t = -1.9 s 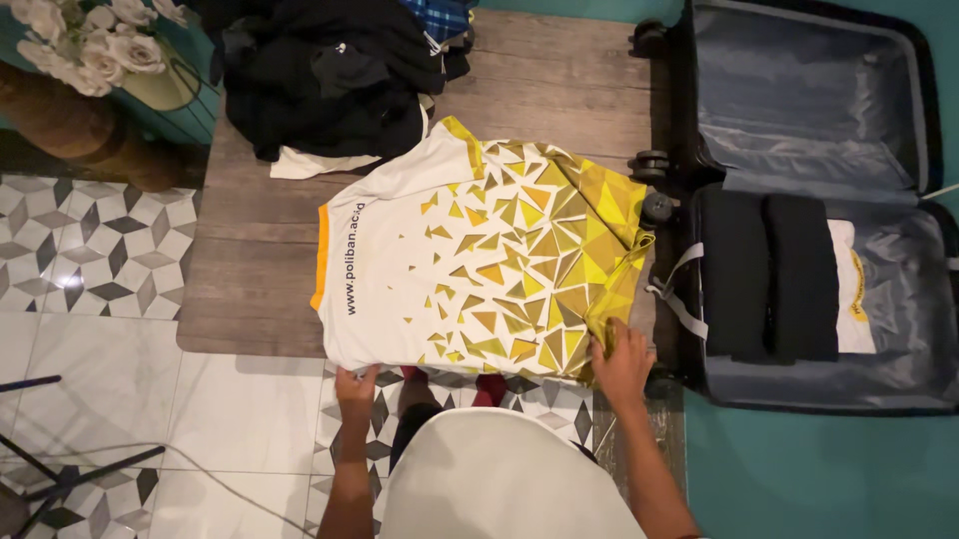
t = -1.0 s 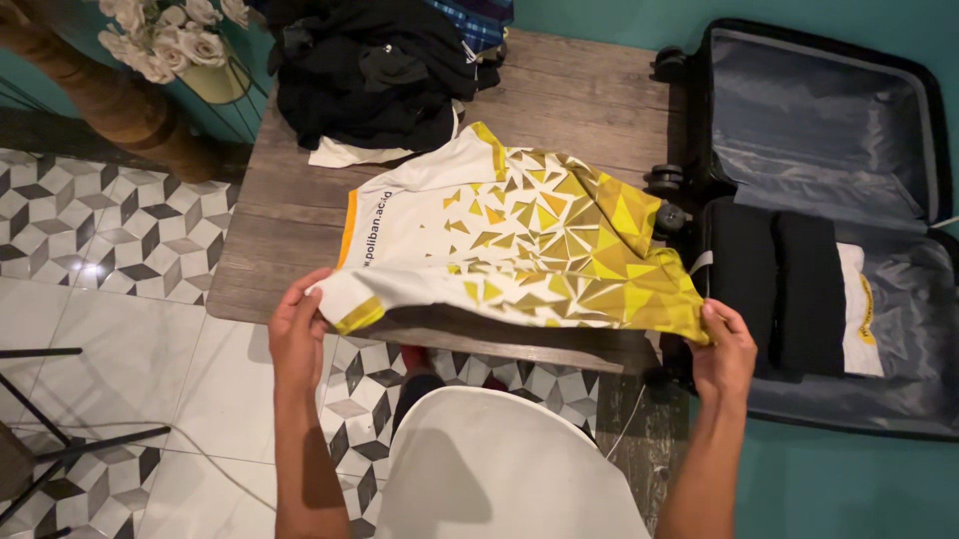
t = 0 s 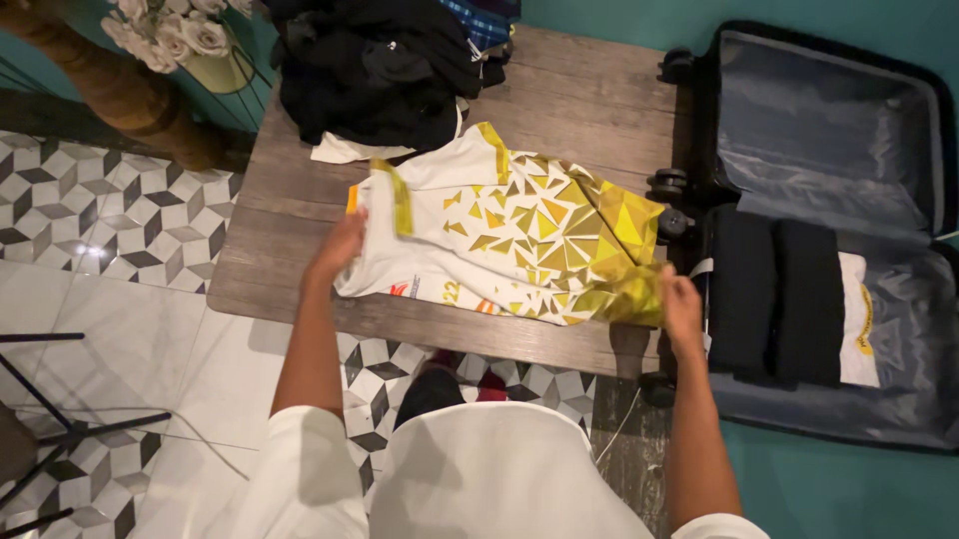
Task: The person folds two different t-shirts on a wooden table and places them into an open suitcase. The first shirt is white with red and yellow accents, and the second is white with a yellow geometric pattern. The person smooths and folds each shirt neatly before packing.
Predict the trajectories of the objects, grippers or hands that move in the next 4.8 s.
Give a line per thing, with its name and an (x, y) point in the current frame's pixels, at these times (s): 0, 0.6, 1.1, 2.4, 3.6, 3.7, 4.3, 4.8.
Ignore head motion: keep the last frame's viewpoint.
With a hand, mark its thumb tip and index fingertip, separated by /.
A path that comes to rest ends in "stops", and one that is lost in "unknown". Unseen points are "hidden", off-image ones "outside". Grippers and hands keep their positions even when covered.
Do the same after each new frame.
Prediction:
white t-shirt with yellow geometric pattern: (506, 243) (490, 230) (496, 185) (490, 106) (505, 92) (503, 95) (495, 68) (461, 50)
left hand: (362, 211)/(363, 216) (336, 278)/(325, 275) (246, 119)/(250, 124) outside outside outside outside outside
right hand: (662, 277)/(655, 288) (621, 299)/(627, 298) (736, 219)/(752, 223) (863, 81)/(870, 74) (884, 70)/(882, 80) (885, 70)/(889, 79) (891, 36)/(891, 42) (873, 150)/(856, 155)

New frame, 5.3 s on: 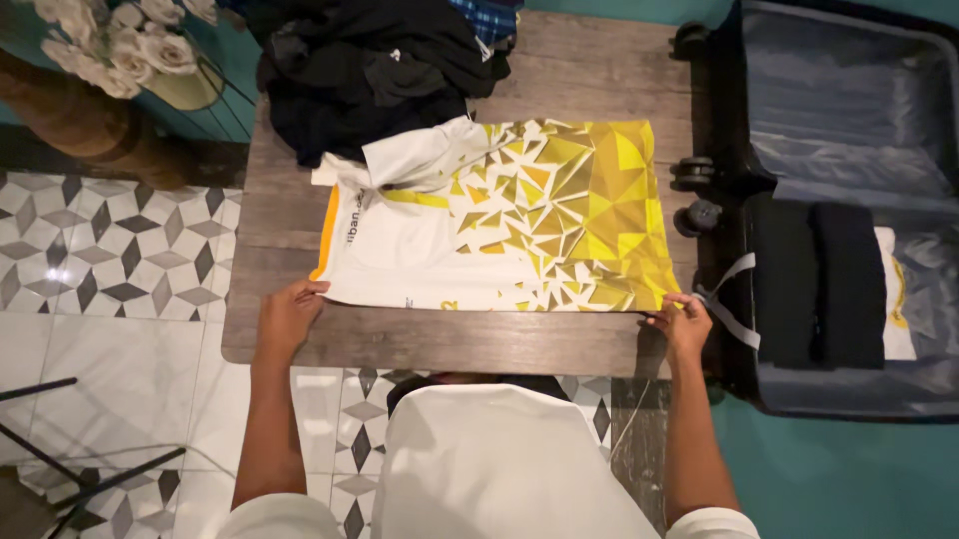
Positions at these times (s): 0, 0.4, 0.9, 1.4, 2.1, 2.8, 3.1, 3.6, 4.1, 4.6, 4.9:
white t-shirt with yellow geometric pattern: (494, 222) (497, 250) (501, 254) (501, 254) (503, 251) (498, 259) (502, 265) (499, 272) (512, 271) (501, 275) (503, 276)
left hand: (317, 297)/(321, 285) (319, 345)/(322, 329) (470, 338)/(465, 308) (493, 343)/(489, 304) (488, 339)/(483, 303) (450, 332)/(435, 296) (451, 332)/(435, 296) (394, 328)/(366, 299) (393, 326)/(366, 297) (394, 325)/(364, 295) (384, 321)/(356, 289)
right hand: (667, 298)/(669, 294) (669, 338)/(665, 331) (541, 349)/(538, 323) (612, 327)/(619, 304) (656, 309)/(684, 301) (670, 331)/(684, 334) (675, 343)/(691, 335) (495, 289)/(497, 276) (447, 246)/(452, 245) (423, 328)/(422, 319) (426, 323)/(426, 318)

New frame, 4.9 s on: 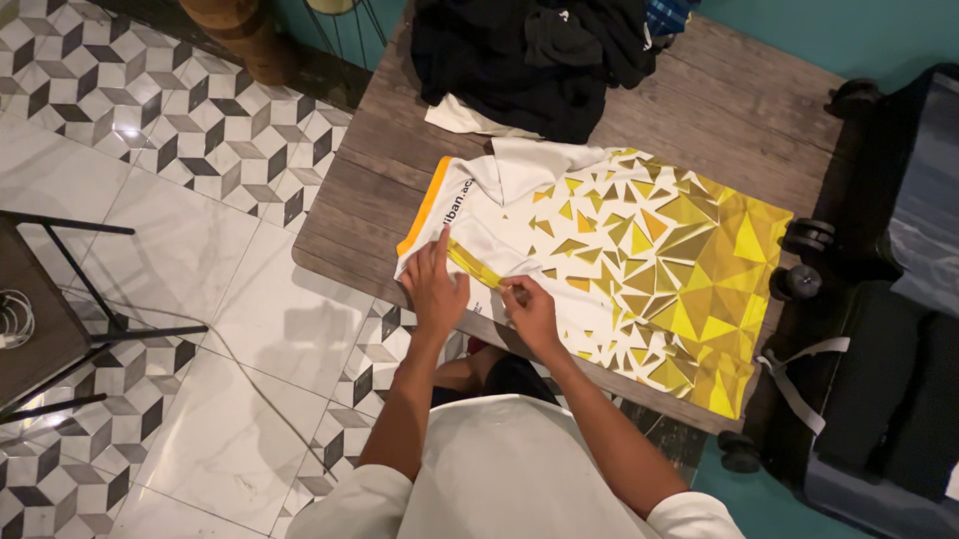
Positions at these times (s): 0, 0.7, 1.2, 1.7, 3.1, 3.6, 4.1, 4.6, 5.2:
white t-shirt with yellow geometric pattern: (596, 269) (591, 272) (593, 267) (584, 258) (584, 264) (579, 274) (584, 266) (564, 284) (563, 283)
left hand: (462, 274)/(448, 234) (430, 287)/(436, 275) (494, 288)/(489, 261) (504, 291)/(507, 257) (494, 198)/(479, 179) (520, 149)/(509, 146) (522, 146)/(512, 127) (462, 217)/(460, 226) (448, 158)/(443, 150)
right hand: (501, 290)/(501, 284) (505, 306)/(502, 297) (533, 317)/(536, 295) (667, 357)/(678, 337) (703, 293)/(719, 276) (744, 230)/(757, 204) (750, 266)/(761, 261) (721, 323)/(734, 316) (714, 324)/(722, 316)

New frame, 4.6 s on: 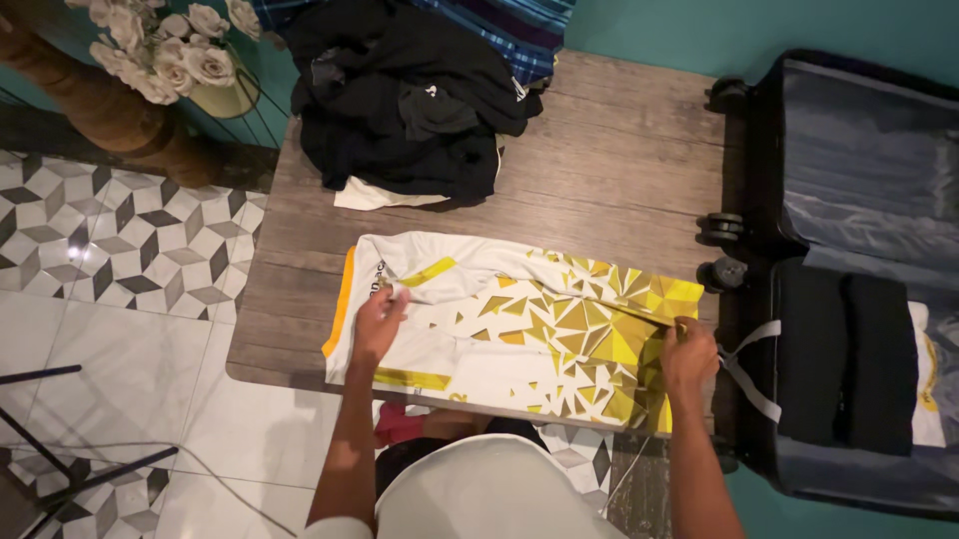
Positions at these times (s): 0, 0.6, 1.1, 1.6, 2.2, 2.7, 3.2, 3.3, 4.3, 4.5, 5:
left hand: (397, 290)/(399, 297) (374, 233)/(369, 225) (406, 301)/(376, 286) (414, 313)/(399, 291) (393, 296)/(392, 283) (391, 310)/(387, 296) (391, 328)/(386, 314) (394, 336)/(389, 323) (421, 294)/(400, 267) (419, 269)/(391, 238) (418, 267)/(392, 236)
right hand: (670, 330)/(680, 320) (665, 332)/(670, 322) (676, 322)/(680, 315) (675, 316)/(676, 314) (685, 316)/(686, 312) (683, 332)/(684, 324) (681, 335)/(682, 328) (680, 335)/(682, 329) (631, 322)/(651, 307) (592, 314)/(609, 292) (587, 319)/(603, 295)

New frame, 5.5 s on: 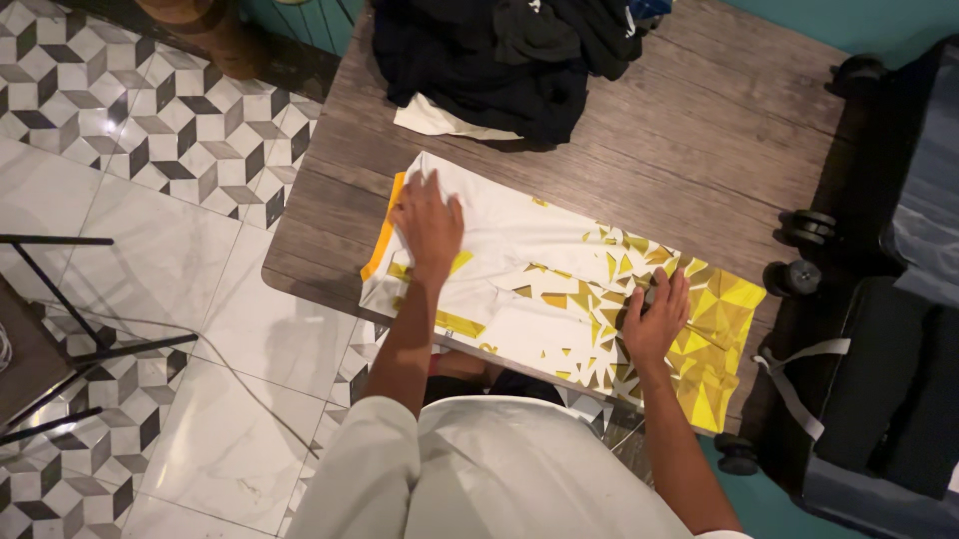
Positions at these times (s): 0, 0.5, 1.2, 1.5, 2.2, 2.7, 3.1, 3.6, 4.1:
left hand: (456, 199)/(435, 173) (432, 172)/(419, 163) (578, 276)/(580, 268) (585, 277)/(590, 254) (458, 173)/(457, 152) (435, 156)/(433, 150) (485, 220)/(482, 182) (417, 217)/(417, 210) (441, 281)/(435, 256)
right hand: (638, 291)/(659, 270) (692, 298)/(709, 282) (737, 331)/(744, 338) (745, 334)/(762, 331) (706, 283)/(719, 265) (721, 270)/(728, 259) (664, 289)/(687, 260) (637, 274)/(656, 253) (464, 262)/(469, 238)

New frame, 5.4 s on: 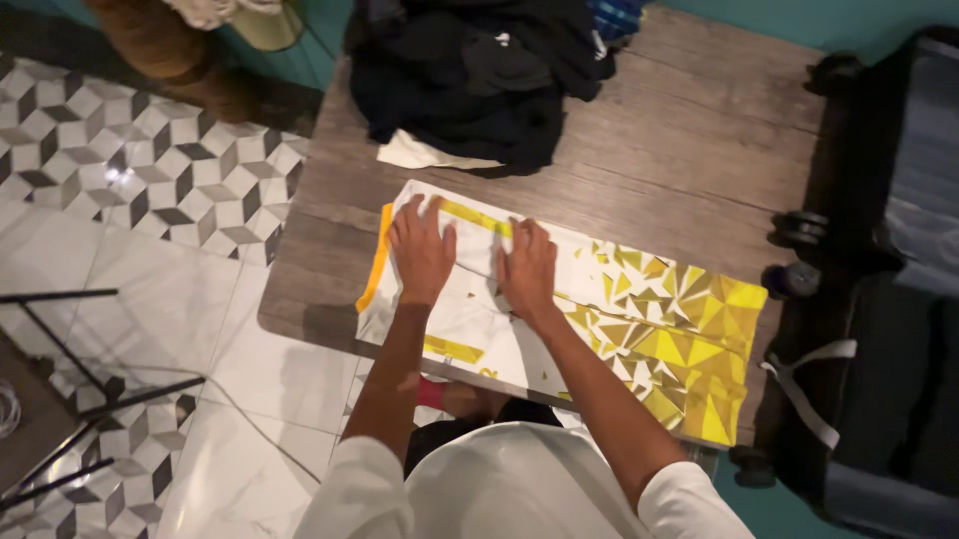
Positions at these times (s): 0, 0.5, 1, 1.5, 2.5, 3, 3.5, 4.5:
white t-shirt with yellow geometric pattern: (557, 314) (562, 300) (558, 295) (557, 299) (648, 291) (582, 284) (569, 280) (567, 274)
left hand: (454, 228)/(441, 203) (524, 281)/(518, 240) (541, 299)/(536, 257) (536, 302)/(536, 262) (625, 300)/(620, 262) (516, 308)/(517, 286) (502, 309)/(509, 283) (491, 298)/(485, 280)
right hand: (502, 249)/(512, 219) (686, 318)/(713, 306) (740, 332)/(758, 354) (738, 322)/(745, 335) (759, 254)/(753, 251) (539, 237)/(546, 228) (503, 228)/(509, 214) (513, 296)/(526, 281)

